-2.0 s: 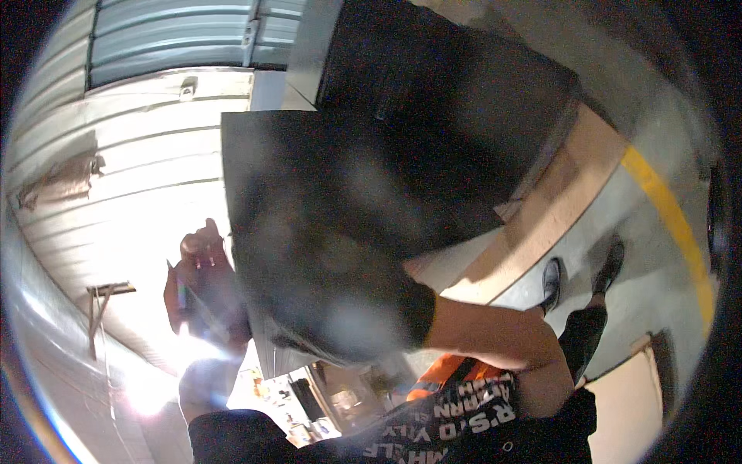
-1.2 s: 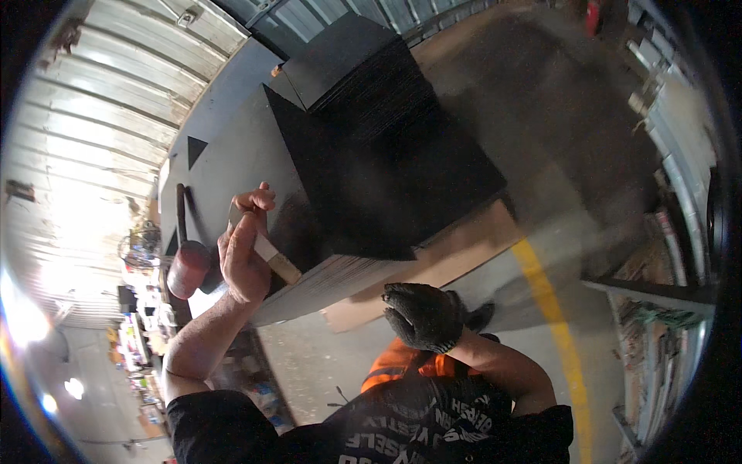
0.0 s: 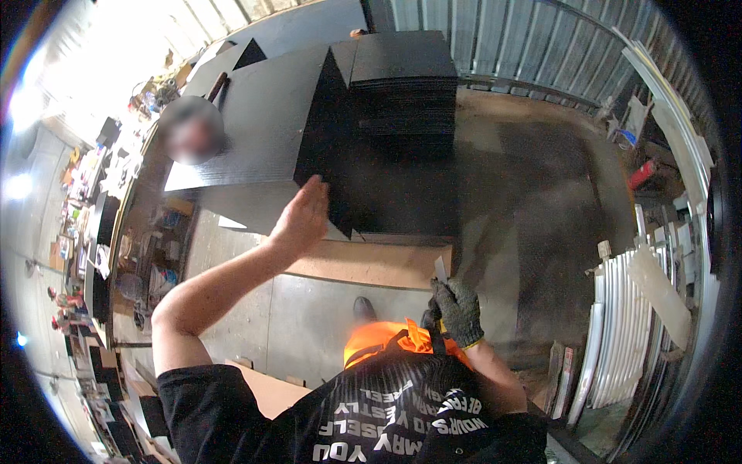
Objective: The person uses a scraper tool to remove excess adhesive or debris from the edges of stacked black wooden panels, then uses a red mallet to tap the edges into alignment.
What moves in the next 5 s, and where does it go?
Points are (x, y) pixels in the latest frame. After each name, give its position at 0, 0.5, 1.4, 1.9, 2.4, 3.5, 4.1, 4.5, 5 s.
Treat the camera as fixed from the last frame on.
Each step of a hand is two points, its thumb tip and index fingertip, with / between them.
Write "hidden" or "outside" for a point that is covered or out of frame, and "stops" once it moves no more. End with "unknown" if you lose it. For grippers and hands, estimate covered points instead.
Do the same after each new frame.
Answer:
flat metal scraper blade: (442, 273) (471, 288) (463, 287) (478, 298) (438, 282) (448, 272) (299, 103) (309, 89) (327, 91)
left hand: (315, 221)/(323, 197) (333, 244)/(334, 236) (342, 245)/(341, 238) (348, 248)/(348, 239) (298, 194)/(303, 180) (279, 247)/(286, 243) (338, 428)/(341, 429) (264, 378)/(267, 378) (219, 344)/(221, 346)
right hand: (438, 287)/(434, 292) (464, 303)/(461, 308) (459, 302)/(454, 304) (473, 311)/(470, 316) (436, 297)/(435, 305) (445, 286)/(445, 295) (297, 111)/(303, 99) (311, 93)/(321, 87) (320, 99)/(331, 95)

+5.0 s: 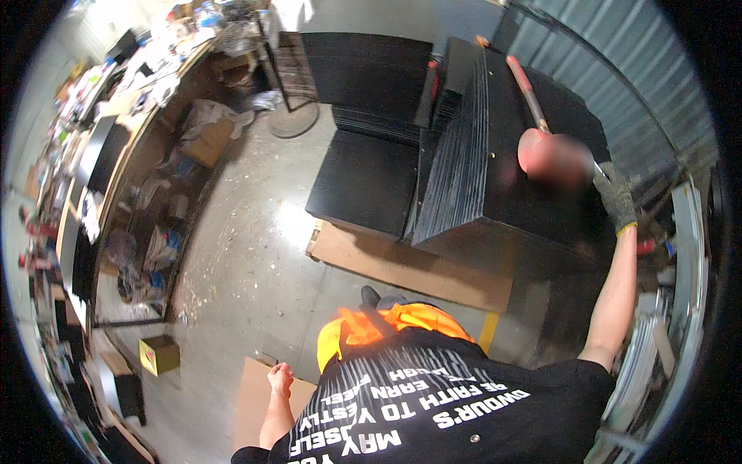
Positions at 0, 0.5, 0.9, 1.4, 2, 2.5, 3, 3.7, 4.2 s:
flat metal scraper blade: (601, 172) hidden hidden hidden hidden (474, 93) (490, 101) (513, 113) (507, 101)
left hand: (285, 363)/(285, 364) (236, 283)/(236, 283) (230, 263)/(231, 263) (236, 251)/(236, 252) (245, 238)/(245, 240) (346, 137)/(348, 129) (485, 112)/(495, 109) (482, 111)/(490, 113) (479, 114)/(487, 112)
right hand: (594, 174)/(596, 173) (591, 213)/(600, 204) (585, 213)/(595, 207) (583, 208)/(593, 204) (592, 210)/(598, 208) (494, 115)/(498, 108) (522, 122)/(526, 118) (515, 115)/(520, 111) (510, 107)/(517, 103)

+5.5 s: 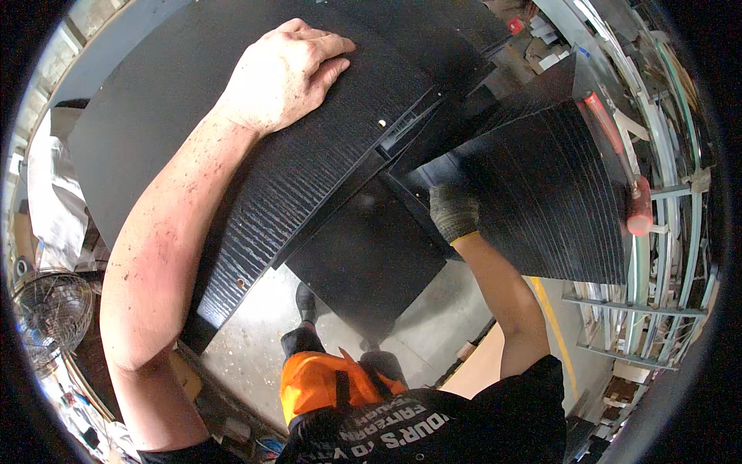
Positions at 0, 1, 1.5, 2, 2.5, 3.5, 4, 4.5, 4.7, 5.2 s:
flat metal scraper blade: hidden (412, 172) (527, 118) (527, 104) (503, 132) (612, 82) (568, 99) (477, 142) (450, 156) (440, 165)
left hand: (341, 63)/(346, 46) (341, 66)/(345, 51) (332, 68)/(336, 53) (332, 68)/(338, 56) (338, 68)/(343, 57) (326, 66)/(332, 55) (328, 69)/(333, 56) (330, 68)/(336, 56) (340, 67)/(346, 53) (336, 65)/(343, 51)
right hand: (435, 193)/(440, 191) (422, 189)/(426, 180) (504, 150)/(509, 147) (532, 134)/(539, 133) (512, 151)/(520, 146) (594, 111)/(604, 112) (561, 125)/(570, 116) (518, 129)/(524, 122) (449, 170)/(453, 167) (436, 178)/(438, 175)

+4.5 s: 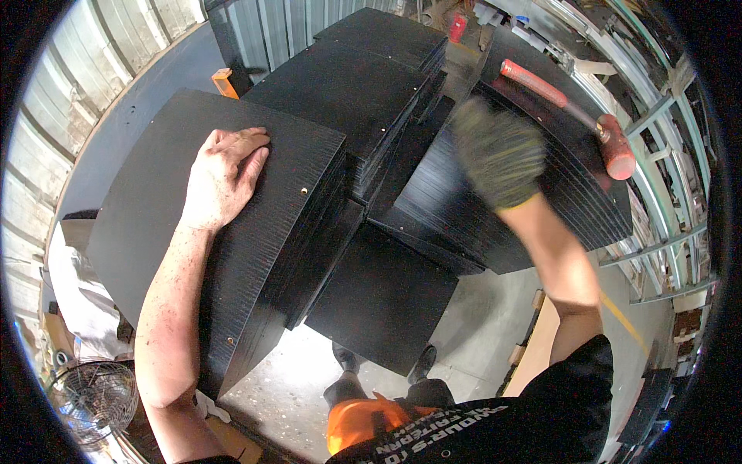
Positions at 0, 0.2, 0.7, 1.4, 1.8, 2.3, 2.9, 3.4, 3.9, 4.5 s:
flat metal scraper blade: (434, 162) (418, 182) (414, 193) (436, 136) (436, 145) (436, 158) (510, 92) (513, 92) (516, 91) (529, 94)
left hand: (264, 152)/(267, 138) (271, 149)/(274, 134) (268, 148)/(271, 133) (267, 149)/(269, 134) (264, 150)/(266, 137) (268, 149)/(273, 138) (324, 140)/(314, 111) (463, 97)/(458, 81) (450, 108)/(449, 98) (465, 191)/(431, 169)
right hand: (458, 136)/(463, 125) (420, 196)/(425, 191) (414, 207)/(415, 203) (440, 166)/(444, 160) (474, 128)/(478, 112) (456, 159)/(459, 146) (528, 123)/(525, 112) (530, 115)/(529, 108) (532, 121)/(533, 109) (546, 124)/(546, 110)

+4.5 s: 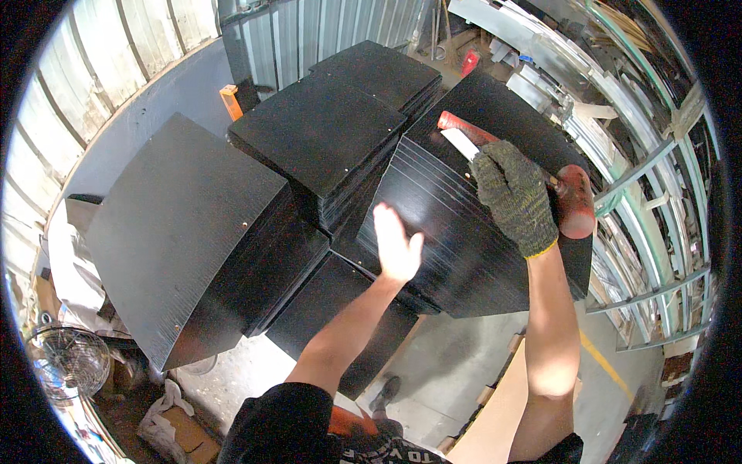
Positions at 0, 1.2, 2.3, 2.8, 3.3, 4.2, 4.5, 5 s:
flat metal scraper blade: (461, 144) (476, 146) (395, 248) (358, 241) (399, 178) (431, 119) (451, 102) (429, 147)
left hand: (415, 233)/(383, 210) (375, 232)/(360, 232) (353, 334)/(345, 321) (321, 339)/(314, 326) stops
right hand: (478, 175)/(480, 161) (490, 180)/(488, 163) (428, 251)/(441, 229) (361, 245)/(365, 246) (395, 204)/(401, 205) (437, 173)/(440, 173) (451, 149)/(457, 149) (424, 183)/(433, 187)

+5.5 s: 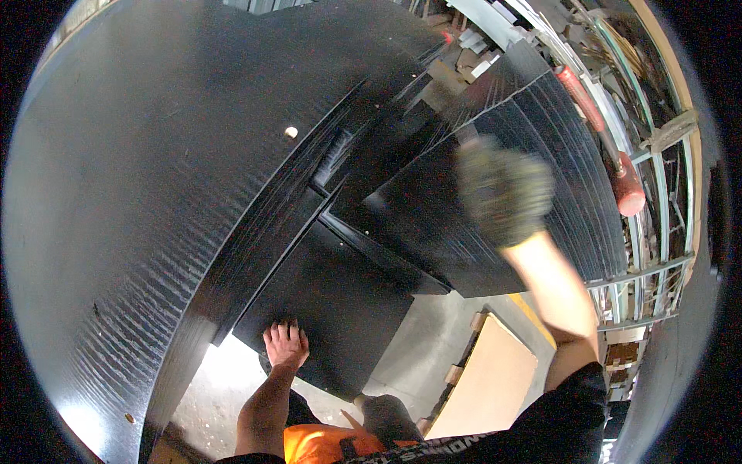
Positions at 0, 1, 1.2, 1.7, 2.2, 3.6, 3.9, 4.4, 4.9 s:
flat metal scraper blade: (467, 136) (371, 197) (389, 178) (451, 109) (403, 177) (468, 146) (497, 143) (385, 302) (339, 367)
left hand: (302, 335)/(293, 320) (302, 334)/(293, 318) (301, 332)/(292, 317) (298, 333)/(289, 318) (299, 333)/(292, 318) (302, 334)/(294, 318) (300, 329)/(287, 318) (370, 292)/(393, 291) (326, 361)/(345, 363)
right hand: (476, 161)/(481, 164) (379, 208)/(381, 198) (420, 195)/(421, 182) (436, 156)/(442, 136) (401, 194)/(404, 188) (495, 176)/(498, 174) (530, 164)/(538, 160) (450, 250)/(450, 181) (396, 261)/(386, 221)

